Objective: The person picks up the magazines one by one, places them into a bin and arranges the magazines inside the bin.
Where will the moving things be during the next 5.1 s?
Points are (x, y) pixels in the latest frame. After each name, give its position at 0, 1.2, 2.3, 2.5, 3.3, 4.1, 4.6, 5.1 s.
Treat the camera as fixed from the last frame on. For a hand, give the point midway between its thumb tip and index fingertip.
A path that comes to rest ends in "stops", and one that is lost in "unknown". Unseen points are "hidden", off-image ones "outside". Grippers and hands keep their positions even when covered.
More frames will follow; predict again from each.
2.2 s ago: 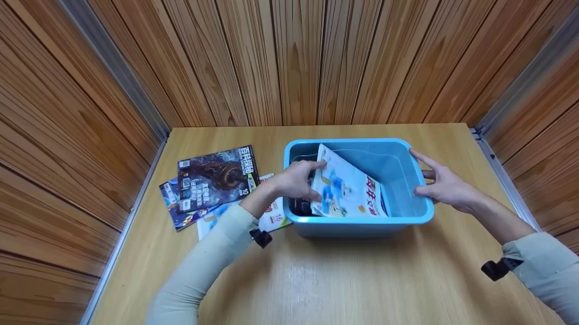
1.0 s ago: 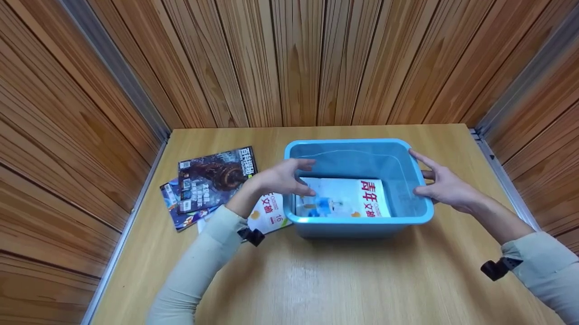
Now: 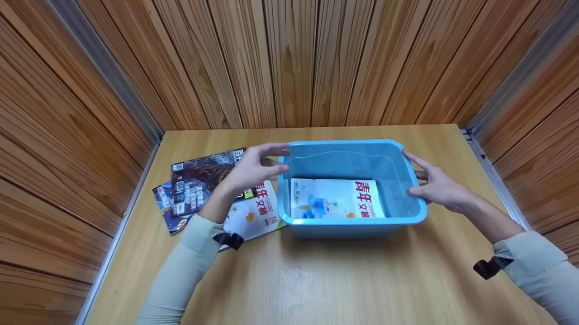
left hand: (292, 157) (236, 159) (192, 172) (192, 171) (189, 172) (195, 178) (195, 187) (194, 187)

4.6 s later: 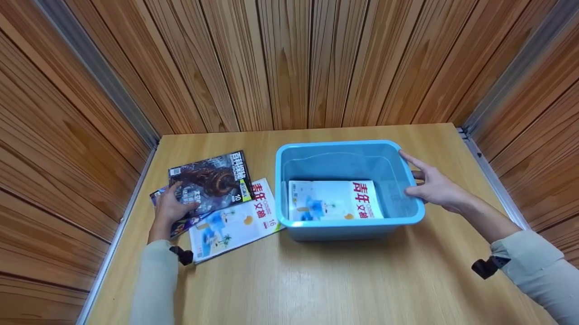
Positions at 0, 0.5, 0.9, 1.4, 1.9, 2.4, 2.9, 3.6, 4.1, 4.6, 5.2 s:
dark magazine with machine cover: (210, 184) (209, 184) (211, 185) (212, 184) (214, 186) (217, 184) (216, 182) (214, 178) (212, 171) (208, 162) (211, 164)
left hand: (193, 191) (191, 192) (188, 192) (190, 195) (186, 190) (189, 188) (190, 183) (190, 181) (184, 178) (180, 171) (177, 172)
right hand: (406, 172) (406, 172) (406, 172) (406, 172) (406, 172) (406, 172) (406, 172) (406, 169) (405, 169) (406, 170) (382, 191)

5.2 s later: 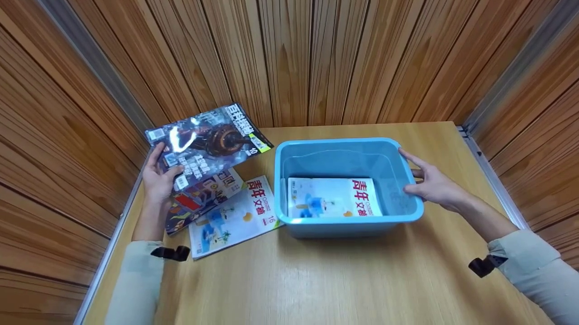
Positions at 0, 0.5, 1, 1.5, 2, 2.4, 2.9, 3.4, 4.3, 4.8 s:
dark magazine with machine cover: (207, 144) (208, 144) (209, 144) (210, 144) (210, 144) (211, 145) (211, 144) (210, 144) (232, 150) (240, 151)
left hand: (175, 155) (177, 156) (177, 156) (177, 155) (176, 156) (177, 154) (177, 153) (178, 152) (206, 150) (216, 148)
right hand: (405, 170) (400, 172) (386, 172) (368, 158) (345, 144) (330, 139) (310, 129) (293, 120) stops

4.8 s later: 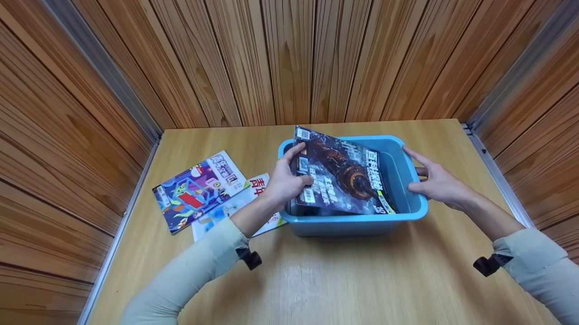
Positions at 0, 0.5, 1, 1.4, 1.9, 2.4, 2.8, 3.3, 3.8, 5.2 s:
dark magazine with machine cover: (340, 177) (345, 178) (339, 181) (342, 177) (344, 180) (341, 182) (339, 184) (335, 195) stops
left hand: (314, 160) (318, 162) (321, 165) (331, 165) (332, 168) (325, 176) (321, 173) (310, 165) (305, 159) (244, 158)

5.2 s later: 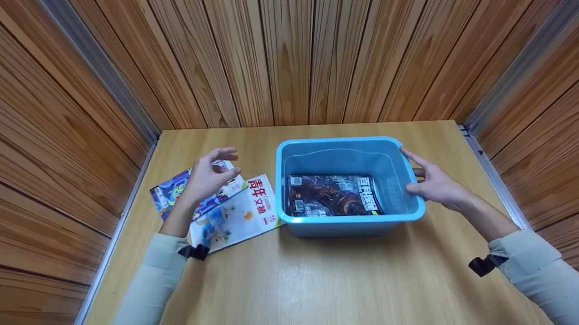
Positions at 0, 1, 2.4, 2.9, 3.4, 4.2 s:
purple cartoon magazine: (187, 192) (187, 192) (187, 192) (187, 192) (200, 187) (199, 186)
left hand: (242, 160) (197, 167) (171, 176) (181, 189) (185, 198) (183, 194)

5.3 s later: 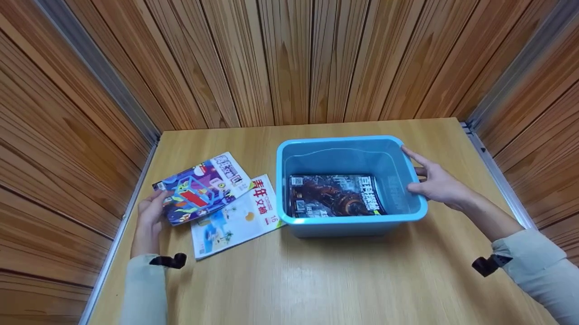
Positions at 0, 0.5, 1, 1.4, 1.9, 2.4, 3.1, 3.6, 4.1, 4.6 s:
purple cartoon magazine: (203, 189) (205, 182) (205, 179) (205, 178) (206, 176) (207, 171) (198, 151) (203, 145) (217, 141) (237, 141)
left hand: (170, 192) (175, 190) (177, 186) (176, 184) (176, 182) (173, 176) (162, 164) (166, 157) (182, 150) (198, 147)

